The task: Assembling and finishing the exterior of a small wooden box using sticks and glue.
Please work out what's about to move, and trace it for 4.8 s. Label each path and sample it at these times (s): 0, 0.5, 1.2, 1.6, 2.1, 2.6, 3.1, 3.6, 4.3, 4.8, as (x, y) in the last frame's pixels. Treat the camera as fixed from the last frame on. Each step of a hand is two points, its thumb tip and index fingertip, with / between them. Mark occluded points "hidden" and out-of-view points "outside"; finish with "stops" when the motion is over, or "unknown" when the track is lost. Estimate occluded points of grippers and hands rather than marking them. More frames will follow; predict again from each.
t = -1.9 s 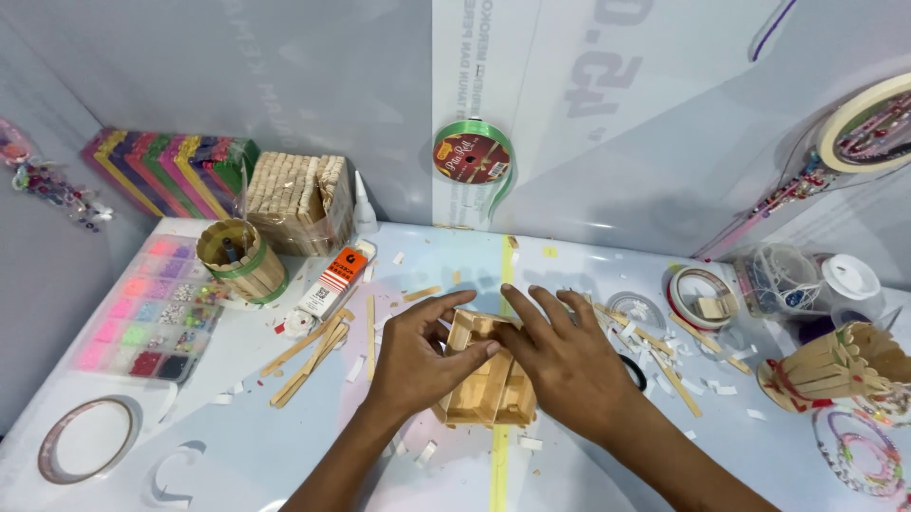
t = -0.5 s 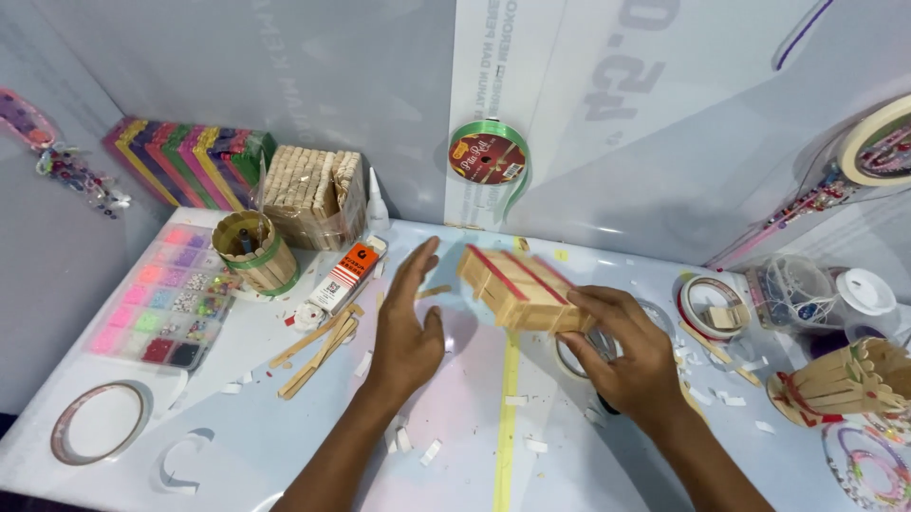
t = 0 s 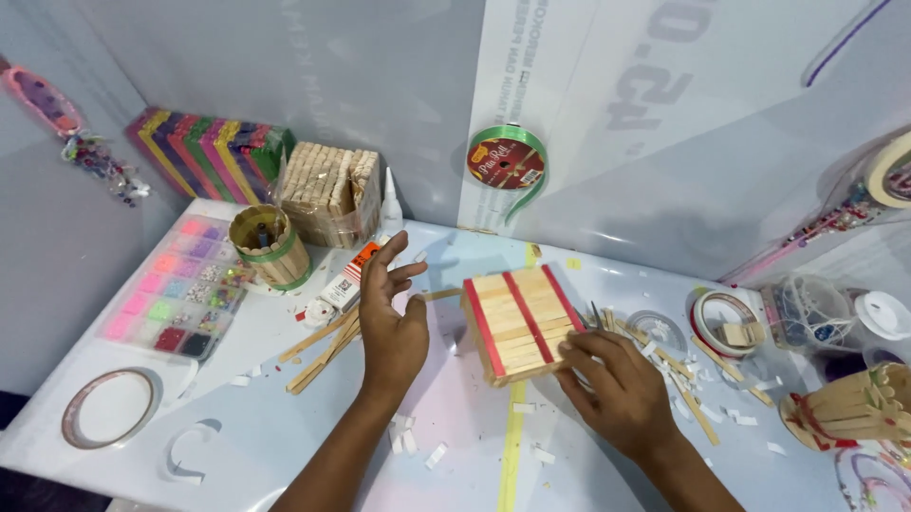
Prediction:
wooden craft-stick box with compartments: (518, 324) (558, 303) (536, 305) (513, 338) (524, 327) (516, 335) (520, 338) (510, 339) (509, 332) (513, 327)
left hand: (410, 305)/(403, 239) (489, 325)/(488, 266) (478, 318)/(457, 244) (441, 295)/(422, 240) (481, 310)/(477, 275) (472, 303)/(482, 290) (492, 318)/(482, 278) (483, 310)/(454, 263) (459, 319)/(463, 309) (460, 320)/(465, 304)
right hand: (555, 370)/(565, 351) (598, 348)/(594, 328) (581, 360)/(592, 326) (555, 377)/(558, 357) (572, 366)/(567, 348) (560, 374)/(559, 362) (553, 378)/(548, 370) (570, 363)/(573, 339) (548, 354)/(563, 280) (511, 391)/(573, 278)

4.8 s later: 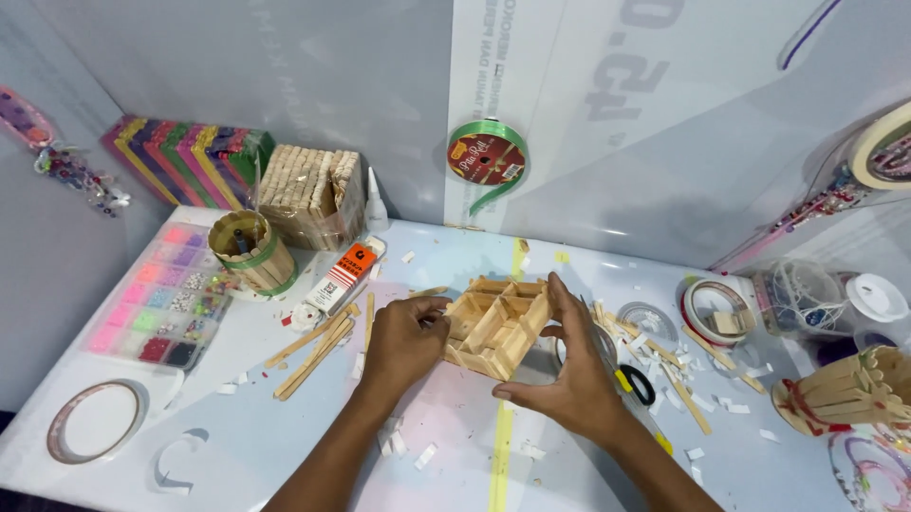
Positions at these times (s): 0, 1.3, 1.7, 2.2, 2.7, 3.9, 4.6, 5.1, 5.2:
wooden craft-stick box with compartments: (497, 326) (511, 298) (512, 291) (519, 299) (518, 301) (510, 301) stops
left hand: (444, 321)/(449, 304) (510, 345)/(440, 263) (479, 332)/(438, 250) (473, 328)/(450, 255) (474, 320)/(447, 258) (491, 328)/(441, 259) stops
right hand: (495, 390)/(555, 274) (498, 356)/(584, 276) (561, 325)/(582, 276) (587, 320)/(583, 283) (587, 319)/(583, 281) (572, 319)/(573, 283) stops

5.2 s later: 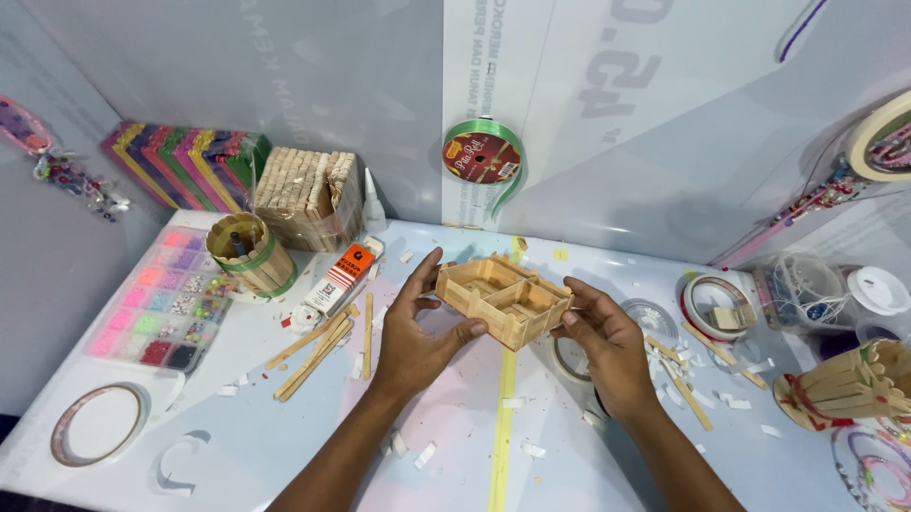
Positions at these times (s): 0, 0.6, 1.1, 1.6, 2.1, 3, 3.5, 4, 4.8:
wooden craft-stick box with compartments: (504, 300) (500, 301) (505, 307) (514, 307) (514, 303) (487, 324) (477, 327) stops
left hand: (486, 326)/(434, 251) (485, 328)/(434, 252) (492, 336)/(450, 262) (481, 322)/(453, 270) (482, 322)/(455, 272) (384, 287)/(393, 280) (205, 161)/(221, 146) (216, 159)/(220, 128) (222, 133)/(229, 126)
right hand: (567, 318)/(568, 279) (561, 319)/(562, 278) (564, 320)/(560, 280) (560, 318)/(553, 284) (580, 319)/(563, 274) (509, 380)/(535, 287) (563, 354)/(565, 311) (565, 355)/(566, 318) (225, 142)/(222, 112)

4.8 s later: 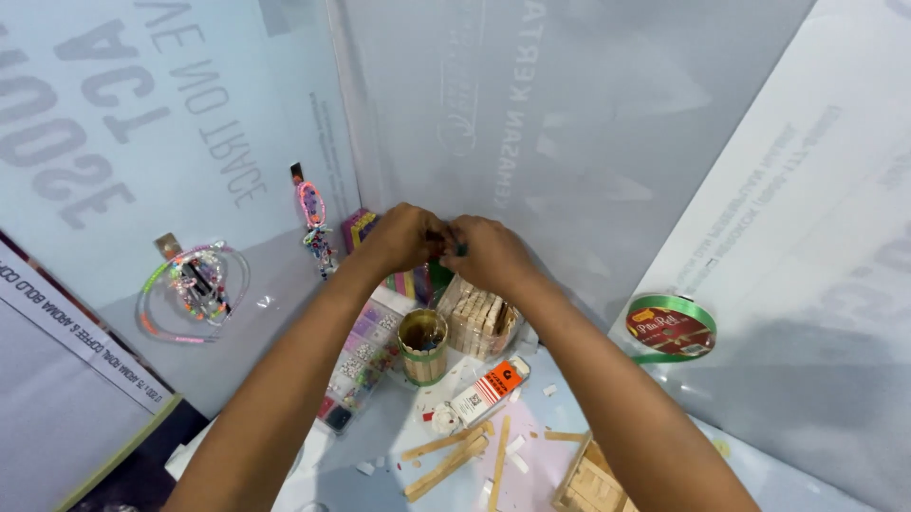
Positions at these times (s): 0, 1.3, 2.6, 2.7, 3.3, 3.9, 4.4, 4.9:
left hand: (442, 247)/(448, 242) (401, 245)/(414, 241) (422, 264)/(420, 250) (420, 264)/(419, 250) (416, 266)/(420, 251) (418, 269)/(425, 261) (421, 274)/(424, 258) (422, 275)/(423, 257)
right hand: (452, 261)/(454, 235) (436, 265)/(441, 267) (431, 252)/(435, 263) (429, 254)/(435, 263) (435, 255)/(444, 265) (434, 266)/(444, 270) stops

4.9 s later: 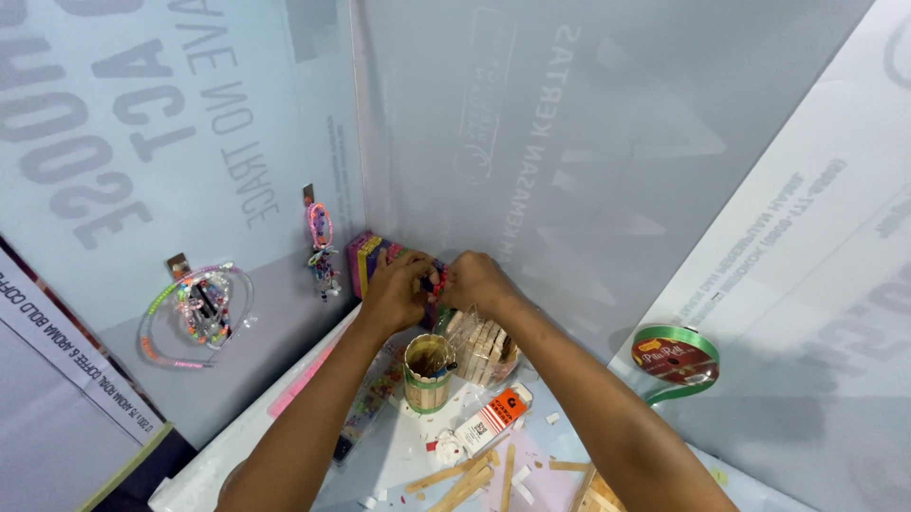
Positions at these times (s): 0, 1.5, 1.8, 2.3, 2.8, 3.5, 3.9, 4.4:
bunch of green craft sticks: hidden hidden hidden hidden hidden hidden (446, 300) (468, 250)
left hand: (429, 299)/(432, 281) (429, 308)/(429, 284) (434, 302)/(430, 285) (430, 301)/(429, 307) stops
right hand: (448, 294)/(451, 299) (444, 289)/(447, 298) (450, 284)/(449, 291) (447, 301)/(446, 290) (440, 299)/(444, 299) (439, 289)/(448, 285) (440, 280)/(449, 285) (462, 229)/(467, 226)

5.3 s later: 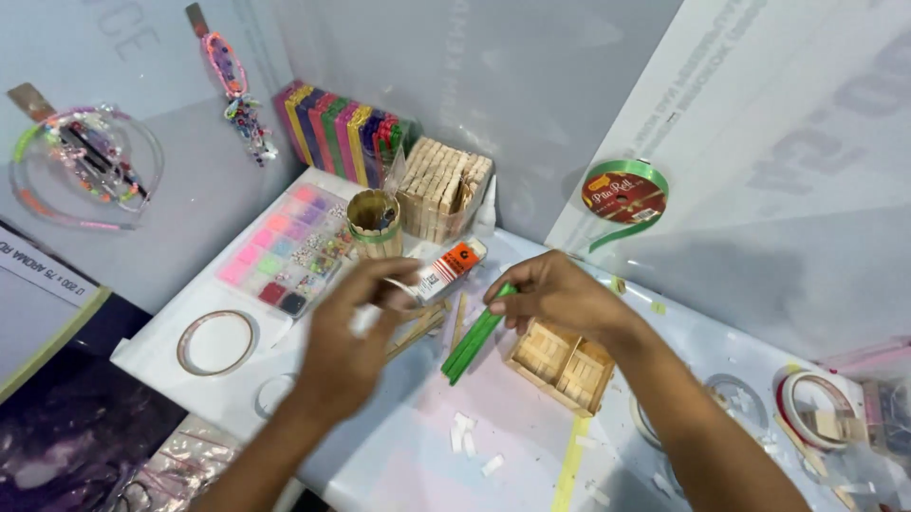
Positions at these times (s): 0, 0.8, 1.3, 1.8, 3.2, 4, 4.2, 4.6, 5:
bunch of green craft sticks: (478, 334) (451, 341) (423, 345) (416, 368) stops
single green craft stick: hidden hidden (511, 344) (572, 388) (721, 383) (587, 389) (576, 388) stops
left hand: (399, 289)/(410, 265) (455, 341)/(462, 353) (415, 362)/(417, 337) (559, 389)/(564, 360) (595, 420)/(588, 414) (537, 392)/(532, 391) (539, 391)/(527, 392) (536, 393)/(538, 392) (538, 397)/(544, 397)
right hand: (491, 308)/(486, 304) (474, 320)/(462, 299) (543, 321)/(545, 316) (612, 379)/(609, 370) (792, 382)/(788, 360) (640, 375)/(639, 358) (626, 372)/(626, 356) (619, 371)/(618, 356) (617, 368)/(619, 356)

